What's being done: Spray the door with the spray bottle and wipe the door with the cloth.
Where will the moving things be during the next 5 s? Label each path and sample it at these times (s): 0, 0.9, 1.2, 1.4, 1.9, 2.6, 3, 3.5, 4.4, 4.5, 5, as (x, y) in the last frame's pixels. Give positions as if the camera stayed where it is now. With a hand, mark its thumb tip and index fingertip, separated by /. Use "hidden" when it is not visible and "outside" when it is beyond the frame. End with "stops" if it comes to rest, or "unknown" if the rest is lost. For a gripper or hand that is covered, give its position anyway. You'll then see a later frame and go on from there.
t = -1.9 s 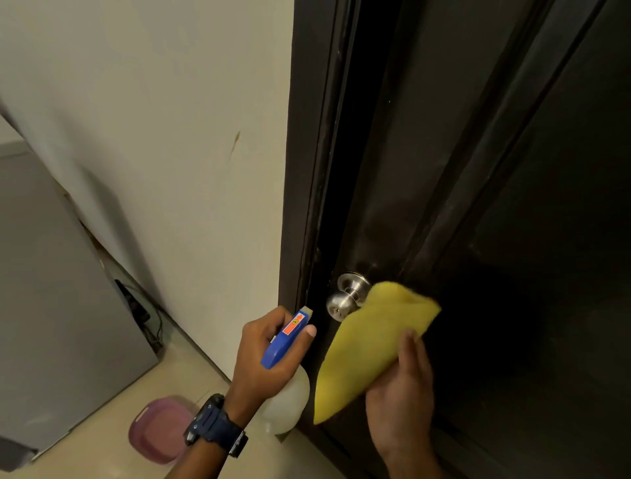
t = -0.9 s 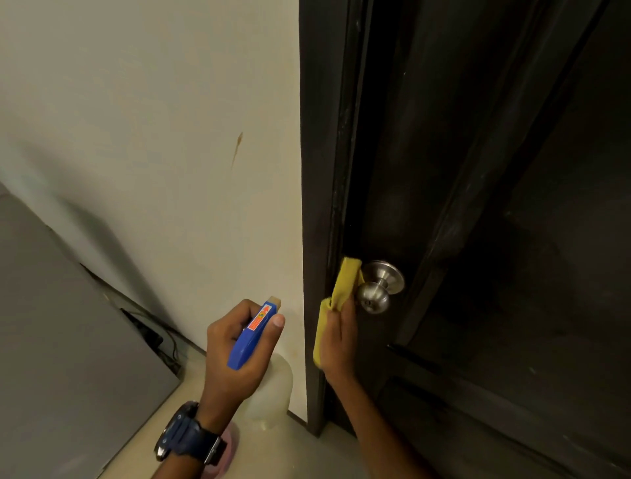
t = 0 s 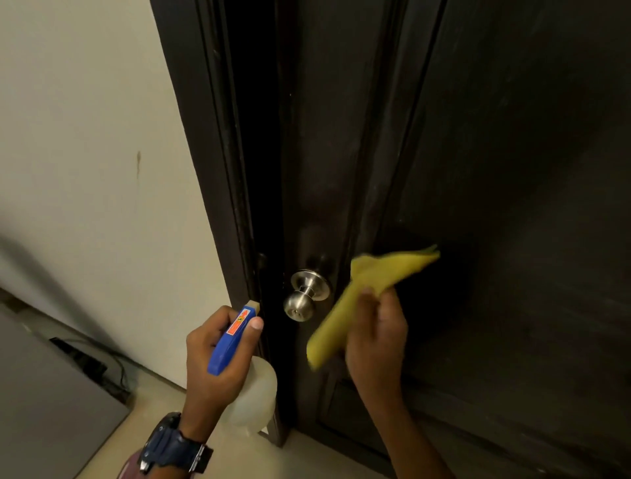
white spray bottle with blue trigger head: (247, 376) (238, 387) (259, 381) (273, 374) (284, 330) (322, 161) (339, 152) (392, 250) outside outside outside
yellow cleaning cloth: (363, 286) (390, 281) (439, 159) (387, 305) (476, 48) (498, 151) outside outside hidden hidden outside
left hand: (256, 322)/(255, 330) (246, 331)/(245, 337) (264, 328)/(266, 327) (286, 318)/(284, 322) (301, 260)/(298, 273) outside/(339, 54) outside/(368, 29) (452, 43)/(423, 142) outside outside outside
right hand: (363, 291)/(358, 271) (392, 309)/(397, 279) (433, 203)/(446, 151) (410, 345)/(397, 313) (442, 123)/(477, 44) (461, 197)/(501, 137) outside outside unknown

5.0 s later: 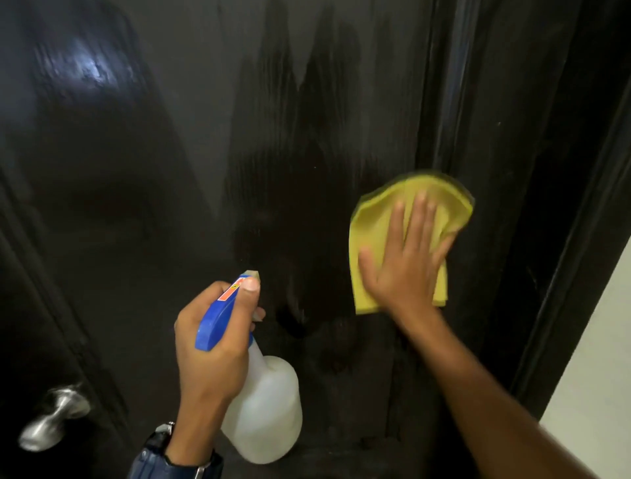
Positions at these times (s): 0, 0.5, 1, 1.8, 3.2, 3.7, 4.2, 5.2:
white spray bottle with blue trigger head: (256, 383) (200, 408) (187, 454) outside outside outside hidden hidden
yellow cleaning cloth: (404, 240) (395, 181) (384, 313) (189, 348) (245, 393) (192, 413) hidden hidden
left hand: (247, 280)/(256, 316) (186, 314)/(200, 346) (180, 352)/(189, 386) (58, 400)/(84, 420) outside outside unknown
right hand: (359, 242)/(398, 193) (340, 203)/(380, 150) (373, 339)/(344, 310) (183, 387)/(128, 377) (240, 428)/(193, 417) (179, 441)/(145, 429) unknown

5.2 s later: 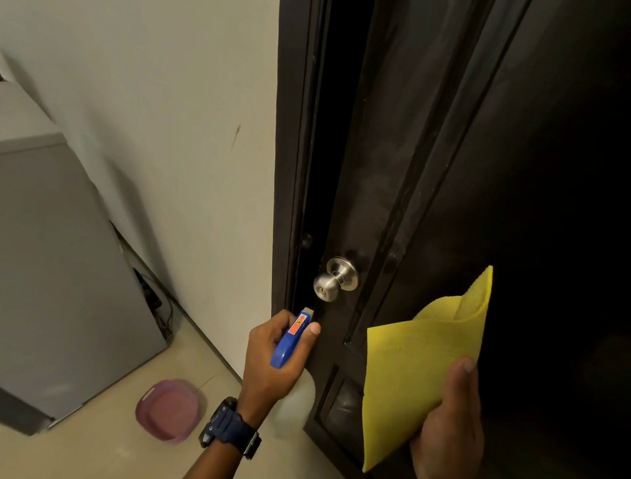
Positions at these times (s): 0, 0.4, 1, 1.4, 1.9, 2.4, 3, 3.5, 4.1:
white spray bottle with blue trigger head: hidden (284, 383) (238, 369) (227, 364) (220, 369) (233, 352) (254, 369) (246, 361) (239, 359)
yellow cleaning cloth: hidden (418, 318) (323, 290) (308, 332) (282, 296) (309, 257) (319, 273) (357, 361) (368, 296)

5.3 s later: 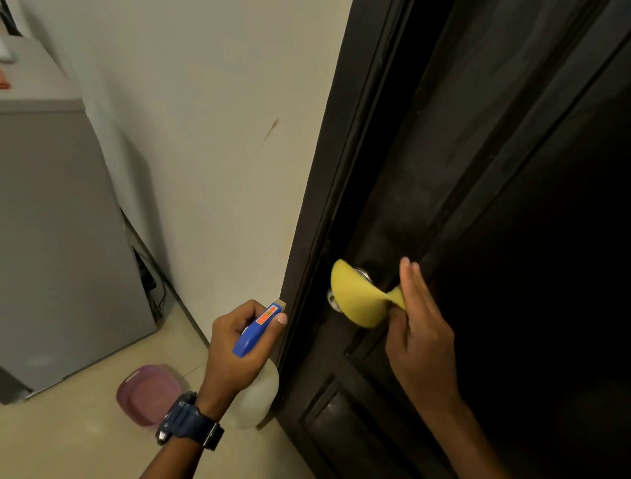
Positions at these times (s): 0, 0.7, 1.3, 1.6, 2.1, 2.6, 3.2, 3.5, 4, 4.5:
white spray bottle with blue trigger head: (255, 378) (260, 396) (267, 384) (280, 372) (272, 366) (267, 368) (269, 359) (267, 364) (266, 368) (270, 441)
yellow cleaning cloth: (361, 296) (324, 382) (376, 311) (338, 271) (348, 395) (357, 372) (422, 257) (336, 272) (355, 375) (343, 471)
left hand: (279, 316)/(274, 323) (285, 331)/(277, 342) (291, 321)/(285, 329) (304, 312)/(298, 319) (297, 305)/(291, 313) (294, 306)/(287, 317) (292, 300)/(288, 312) (293, 304)/(289, 315) (302, 315)/(295, 325) (322, 380)/(310, 397)
right hand: (398, 304)/(406, 264) (334, 381)/(331, 373) (385, 314)/(382, 282) (355, 294)/(346, 269) (392, 407)/(384, 353) (360, 372)/(359, 349) (427, 279)/(438, 231) (347, 311)/(329, 290) (369, 398)/(372, 352) (383, 455)/(372, 438)

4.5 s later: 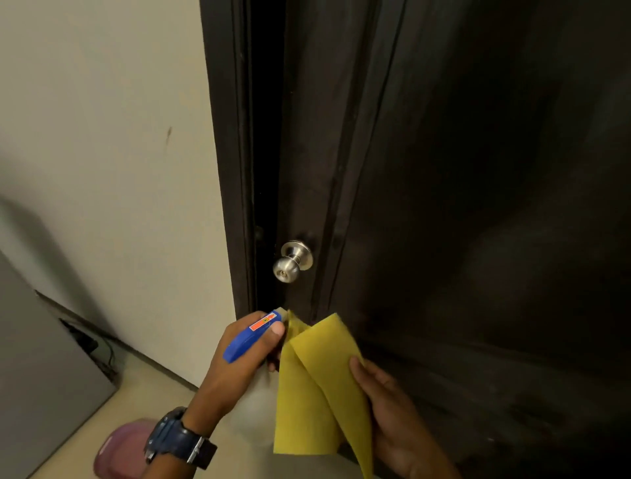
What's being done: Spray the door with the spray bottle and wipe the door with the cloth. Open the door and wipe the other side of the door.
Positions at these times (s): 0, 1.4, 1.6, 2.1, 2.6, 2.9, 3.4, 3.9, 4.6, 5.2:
white spray bottle with blue trigger head: (254, 390) (104, 402) (109, 386) (103, 413) (101, 442) (99, 457) (103, 380) (116, 305) (125, 301) (312, 260)
yellow cleaning cloth: (320, 387) (147, 448) (137, 430) (160, 422) (175, 437) (175, 438) (155, 365) (157, 294) (168, 292) (351, 256)
dark wooden door with silver knob: (463, 198) (463, 198) (463, 198) (463, 198) (463, 198) (463, 198) (463, 198) (452, 229) (456, 219) (557, 175)
left hand: (281, 326)/(278, 346) (136, 392)/(147, 371) (141, 372)/(150, 355) (137, 364)/(158, 345) (144, 391)/(158, 358) (138, 403)/(153, 357) (131, 339)/(145, 311) (148, 270)/(146, 261) (159, 266)/(161, 252) (351, 233)/(340, 220)
right hand: (347, 362)/(338, 359) (196, 367)/(199, 369) (169, 357)/(175, 360) (185, 351)/(195, 347) (197, 391)/(231, 329) (198, 386)/(221, 359) (247, 297)/(256, 305) (266, 250)/(293, 265) (281, 275)/(315, 262) (582, 275)/outside

